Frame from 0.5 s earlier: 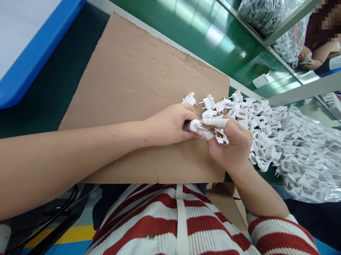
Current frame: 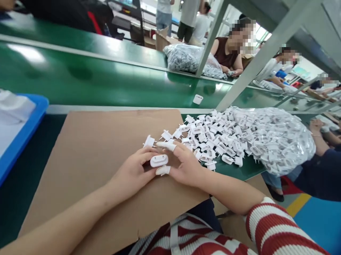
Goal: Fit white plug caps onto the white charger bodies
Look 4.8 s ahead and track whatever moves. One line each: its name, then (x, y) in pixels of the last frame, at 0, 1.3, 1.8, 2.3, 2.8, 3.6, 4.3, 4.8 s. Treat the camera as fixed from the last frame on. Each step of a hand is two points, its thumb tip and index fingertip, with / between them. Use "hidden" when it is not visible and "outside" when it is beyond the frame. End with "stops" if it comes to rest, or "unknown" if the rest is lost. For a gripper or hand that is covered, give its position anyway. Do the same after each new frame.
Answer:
white charger body: (158, 164) (49, 139) outside hidden hidden hidden hidden hidden
white plug cap: (159, 159) (13, 128) outside hidden hidden hidden hidden hidden
white charger body: (198, 100) (198, 100) (198, 100) (198, 100) (159, 97) (165, 159) (164, 161) (163, 161)
white plug cap: (149, 142) (149, 142) (149, 142) (154, 154) (167, 145) (165, 156) (161, 161) (161, 160)
left hand: (166, 167)/(166, 162) (49, 149)/(38, 133) outside unknown
right hand: (162, 165)/(160, 155) (166, 158)/(159, 143) (164, 156)/(159, 151) (167, 157)/(155, 159) (172, 142)/(166, 140) (177, 155)/(166, 150) (176, 159)/(168, 164) (178, 161)/(166, 162)

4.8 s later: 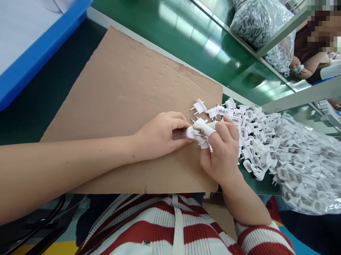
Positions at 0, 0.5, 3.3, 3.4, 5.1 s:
white plug cap: hidden hidden (199, 121) (199, 122) (214, 125)
left hand: (195, 138)/(195, 135) (195, 139)/(195, 136) (187, 69)/(182, 66) (195, 91)/(191, 85) (199, 128)/(203, 120)
right hand: (208, 142)/(198, 137) (207, 140)/(201, 144) (201, 134)/(197, 133) (201, 135)/(198, 132) (224, 128)/(214, 119)

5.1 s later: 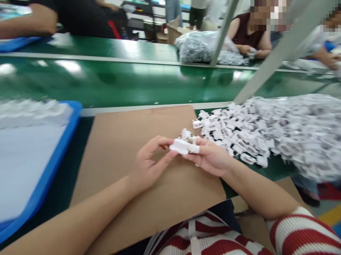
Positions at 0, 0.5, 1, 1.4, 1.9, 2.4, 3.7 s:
white plug cap: (180, 147) (179, 149) (176, 155) (176, 156) (177, 156) (177, 158) (176, 160)
right hand: (183, 147)/(178, 142) (182, 158)/(183, 153) (181, 158)/(175, 154) (181, 154)/(174, 152) (180, 152)/(173, 153) (180, 153)/(175, 157) (178, 157)/(174, 157)

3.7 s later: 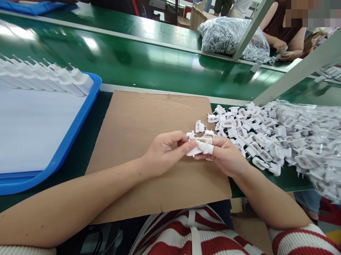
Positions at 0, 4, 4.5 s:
white plug cap: (194, 149) (192, 138) (196, 138)
right hand: (199, 146)/(193, 146) (196, 143)/(190, 137) (203, 146)/(208, 126)

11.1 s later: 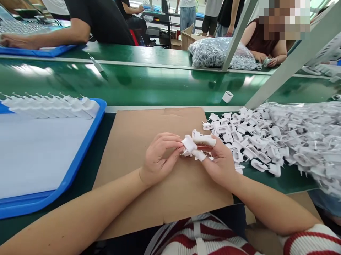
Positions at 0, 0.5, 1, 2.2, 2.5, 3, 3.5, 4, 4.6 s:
white plug cap: (189, 145) (189, 145) (187, 144) (186, 159) (183, 160) (188, 166) (192, 148) (186, 154) (181, 161)
white charger body: (228, 96) (228, 96) (228, 96) (228, 96) (175, 95) (155, 115) (184, 150) (199, 160) (199, 160)
left hand: (182, 148)/(183, 147) (183, 148)/(182, 149) (178, 146)/(180, 145) (193, 99)/(182, 91) (193, 99)/(188, 90) (178, 115)/(170, 115) (185, 159)/(186, 148) (183, 167)/(185, 166) (186, 165)/(188, 166)
right hand: (196, 152)/(194, 141) (195, 152)/(197, 138) (191, 155)/(188, 142) (190, 165)/(187, 161) (188, 164)/(192, 164) (182, 174)/(183, 165) (193, 149)/(192, 144) (194, 155)/(187, 149) (191, 160)/(180, 157)

